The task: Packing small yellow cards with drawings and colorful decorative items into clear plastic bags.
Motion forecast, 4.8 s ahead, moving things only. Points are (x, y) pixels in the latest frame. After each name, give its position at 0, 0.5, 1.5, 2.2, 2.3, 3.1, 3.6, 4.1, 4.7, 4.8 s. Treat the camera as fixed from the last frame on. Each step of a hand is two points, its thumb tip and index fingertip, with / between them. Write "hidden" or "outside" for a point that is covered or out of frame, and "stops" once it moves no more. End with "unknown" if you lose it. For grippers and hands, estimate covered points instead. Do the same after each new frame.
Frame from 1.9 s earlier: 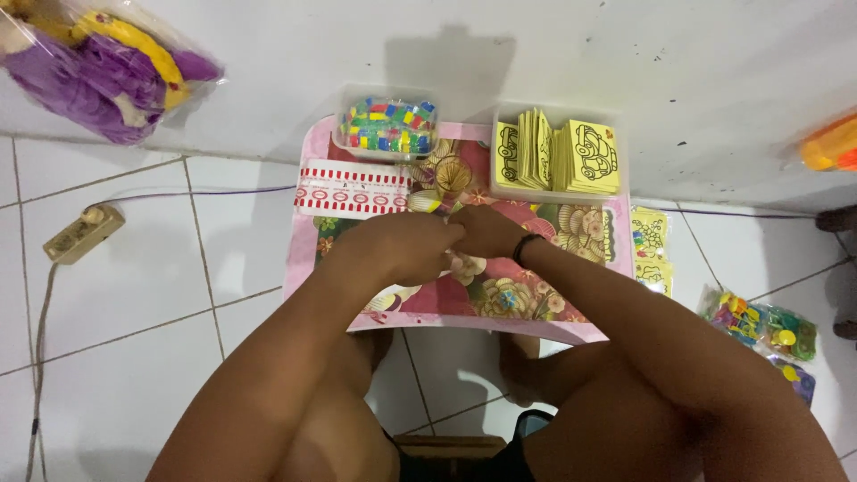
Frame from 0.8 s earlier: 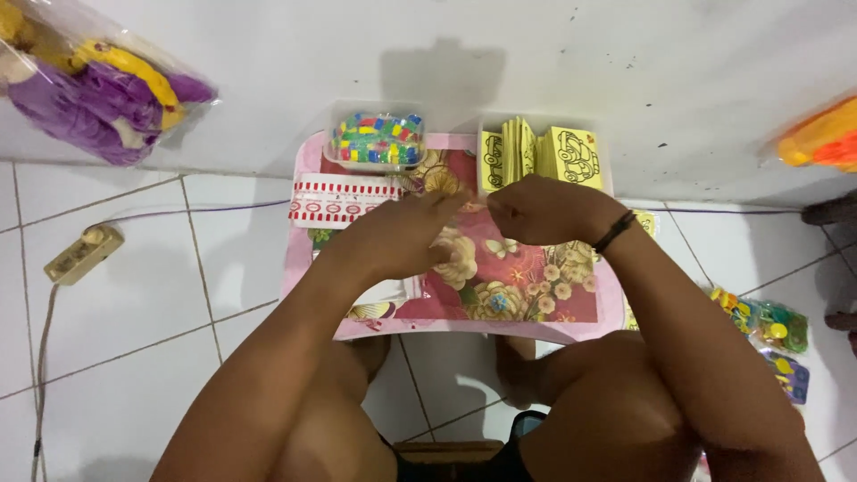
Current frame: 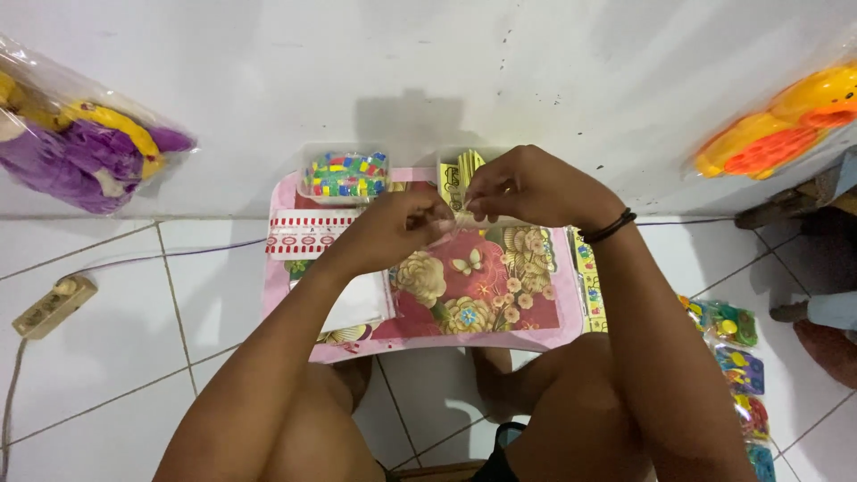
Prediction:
clear plastic bag: (453, 225) (459, 224) (439, 214) (429, 206) (429, 206) (423, 206) stops
yellow card with deer drawing: hidden hidden hidden hidden hidden hidden hidden (505, 180) (519, 130) (534, 123)
left hand: (441, 226)/(446, 219) (461, 245)/(461, 221) (425, 240)/(424, 232) (417, 226)/(418, 222) (413, 225)/(416, 222) (414, 225)/(407, 228) (411, 224)/(407, 226) (410, 224)/(407, 223) (413, 234)/(407, 229) (413, 235)/(402, 233)
right hand: (478, 208)/(467, 207) (474, 215)/(475, 214) (468, 210)/(467, 197) (496, 155)/(494, 154) (491, 182)/(487, 176) (502, 196)/(481, 181) (489, 202)/(487, 184) (508, 183)/(508, 184) (589, 116)/(580, 116) (607, 110)/(601, 114)

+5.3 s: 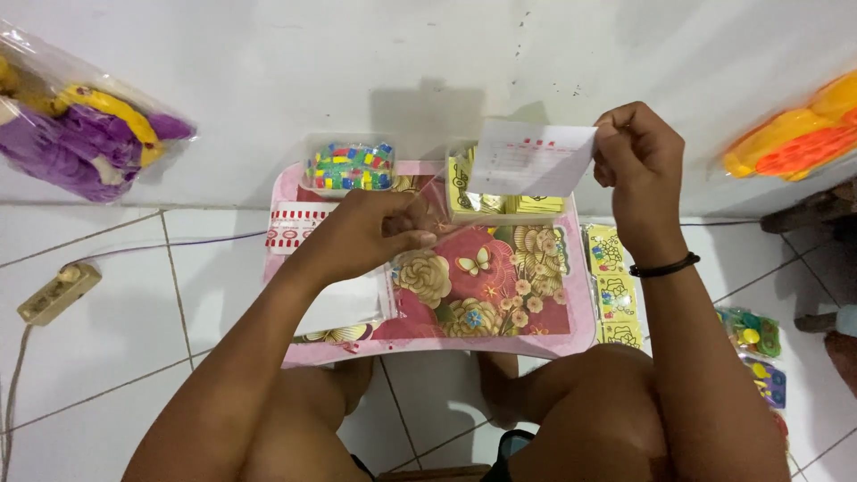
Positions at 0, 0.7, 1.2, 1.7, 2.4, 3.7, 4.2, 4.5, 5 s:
clear plastic bag: (431, 214) (435, 230) (435, 240) (441, 242) (436, 245) (458, 267) stops
yellow card with deer drawing: (532, 158) (518, 178) (508, 205) (512, 204) (499, 213) (479, 206) (474, 220) (460, 237) (465, 260)
left hand: (424, 240)/(425, 235) (427, 246)/(428, 245) (428, 253)/(432, 243) (424, 256)/(439, 240) (417, 250)/(432, 232) (467, 224)/(427, 250) (461, 215)/(446, 238) (455, 209)/(452, 214) (464, 214)/(466, 215)
right hand: (608, 131)/(597, 138) (588, 140)/(576, 145) (562, 158)/(550, 168) (567, 159)/(555, 172) (551, 165)/(542, 177) (531, 172)/(530, 149) (522, 179)/(511, 158) (510, 192)/(495, 180) (503, 202)/(478, 202)

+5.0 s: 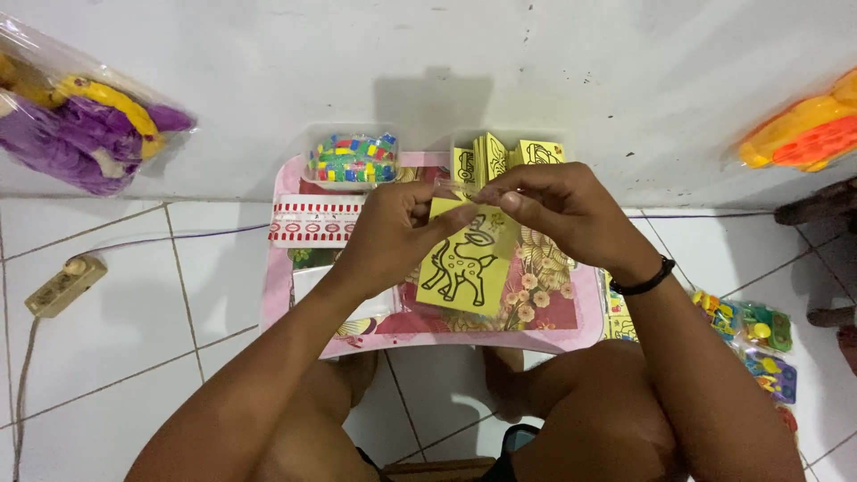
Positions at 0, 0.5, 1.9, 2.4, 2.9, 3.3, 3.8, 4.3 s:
clear plastic bag: (463, 261) (468, 254) (469, 259) (465, 235) (462, 227) (464, 207) (387, 144) (306, 147)
yellow card with deer drawing: (467, 256) (471, 267) (469, 283) (464, 259) (460, 254) (462, 238) (384, 180) (312, 179)
left hand: (466, 209)/(469, 210) (466, 200)/(464, 203) (456, 200)/(465, 220) (447, 187)/(452, 204) (438, 178)/(442, 201) (437, 207)/(396, 111) (374, 179)/(375, 152) (297, 179)/(302, 157)
right hand: (507, 196)/(481, 196) (514, 183)/(489, 208) (507, 213)/(486, 215) (503, 197)/(494, 191) (511, 193)/(500, 201) (514, 183)/(507, 186) (498, 174)/(492, 140) (450, 203)/(443, 198)

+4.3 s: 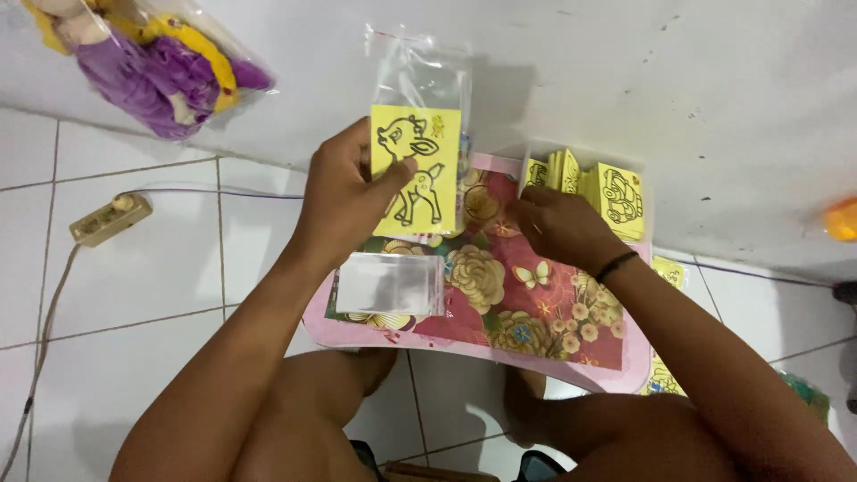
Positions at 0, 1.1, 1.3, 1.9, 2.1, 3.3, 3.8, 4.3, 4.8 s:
clear plastic bag: (418, 137) (441, 268) (441, 268) (447, 265) (453, 273) (564, 283) (535, 278) (529, 292) (553, 258)
yellow card with deer drawing: (415, 170) (425, 281) (426, 281) (429, 280) (435, 286) (535, 291) (519, 286) (512, 297) (531, 252)
strip of small colorful pieces: hidden hidden hidden (449, 153) (471, 141) (636, 220) (574, 248) (539, 275) (566, 249)
left hand: (402, 167)/(410, 146) (422, 273)/(447, 247) (424, 274)/(446, 249) (427, 275)/(448, 252) (431, 280)/(453, 253) (545, 276)/(560, 243) (521, 271)/(538, 239) (522, 287)/(528, 255) (515, 224)/(503, 172)
right hand: (523, 218)/(516, 212) (451, 161)/(460, 166) (455, 155)/(461, 162) (453, 152)/(454, 148) (471, 145)/(478, 147) (670, 223)/(666, 194) (591, 246)/(593, 213) (544, 281)/(536, 255) (573, 250)/(572, 243)

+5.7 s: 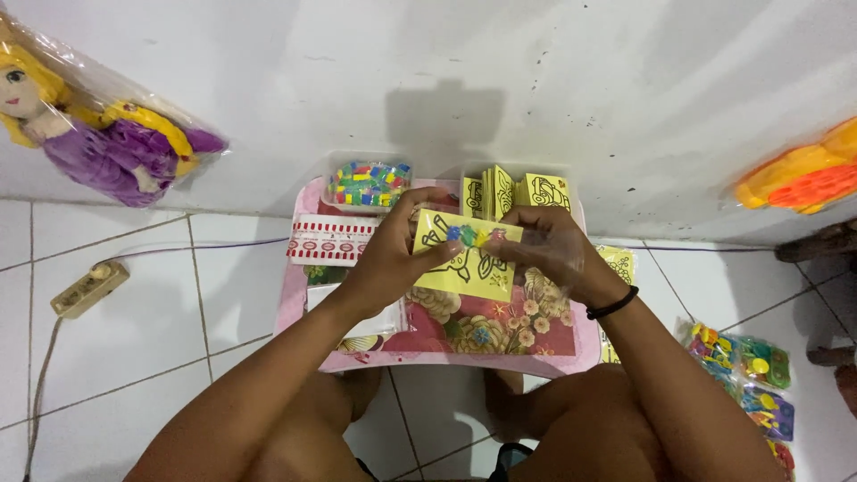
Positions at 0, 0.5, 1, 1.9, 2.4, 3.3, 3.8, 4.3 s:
clear plastic bag: (490, 258) (495, 263) (494, 263) (487, 254) (418, 194) (419, 212) stops
yellow card with deer drawing: (466, 254) (472, 261) (472, 262) (463, 251) (402, 200) (402, 214) stops
strip of small colorful pieces: (474, 237) (461, 238) (457, 241) (443, 232) (375, 185) (382, 196) stops
left hand: (457, 245)/(444, 190) (462, 244)/(453, 198) (456, 240)/(456, 200) (450, 226)/(449, 178) (372, 187)/(355, 142) (382, 197)/(376, 152) stops
right hand: (492, 249)/(493, 240) (486, 242)/(489, 240) (486, 238)/(485, 243) (484, 241)/(489, 242) (466, 259)/(456, 235) (448, 244)/(459, 251) (450, 230)/(462, 238) (465, 216)/(471, 211)

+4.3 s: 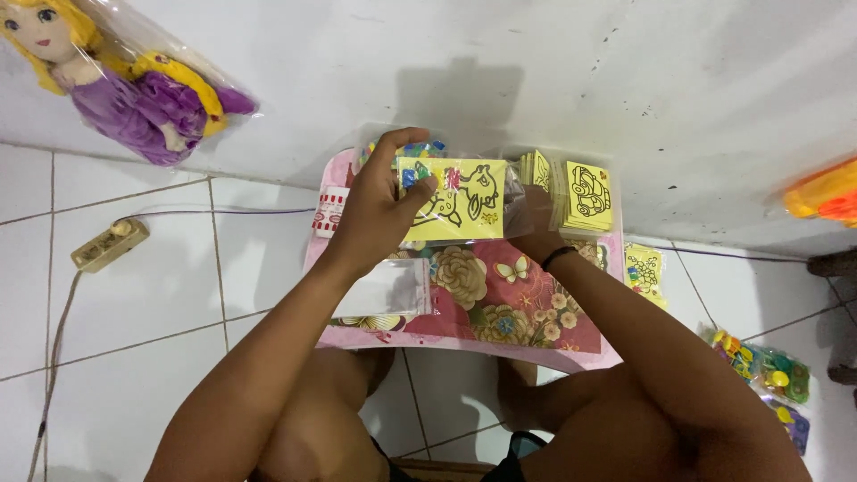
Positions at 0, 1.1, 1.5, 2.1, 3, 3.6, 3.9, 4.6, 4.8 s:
clear plastic bag: (471, 199) (471, 196) (467, 194) (467, 193) (515, 217) (511, 221) (500, 207) stops
yellow card with deer drawing: (451, 199) (448, 197) (445, 196) (444, 196) (490, 220) (486, 223) (476, 211) stops
strip of small colorful pieces: (431, 178) (426, 177) (423, 175) (422, 176) (466, 198) (462, 203) (450, 194) stops
tiny thin brush: hidden hidden hidden (568, 172) (528, 194) (504, 199) hidden hidden hidden
left hand: (428, 181)/(426, 133) (423, 177)/(420, 124) (422, 176)/(419, 124) (418, 180)/(413, 128) (476, 226)/(459, 162) (478, 235)/(457, 154) (469, 225)/(446, 146) stops
right hand: (497, 207)/(503, 202) (504, 200)/(502, 194) (497, 203)/(506, 199) (579, 160)/(584, 178) (532, 213)/(539, 204) (535, 202)/(526, 211) (585, 175)/(538, 184) (588, 172)/(524, 198) (583, 173)/(514, 206)

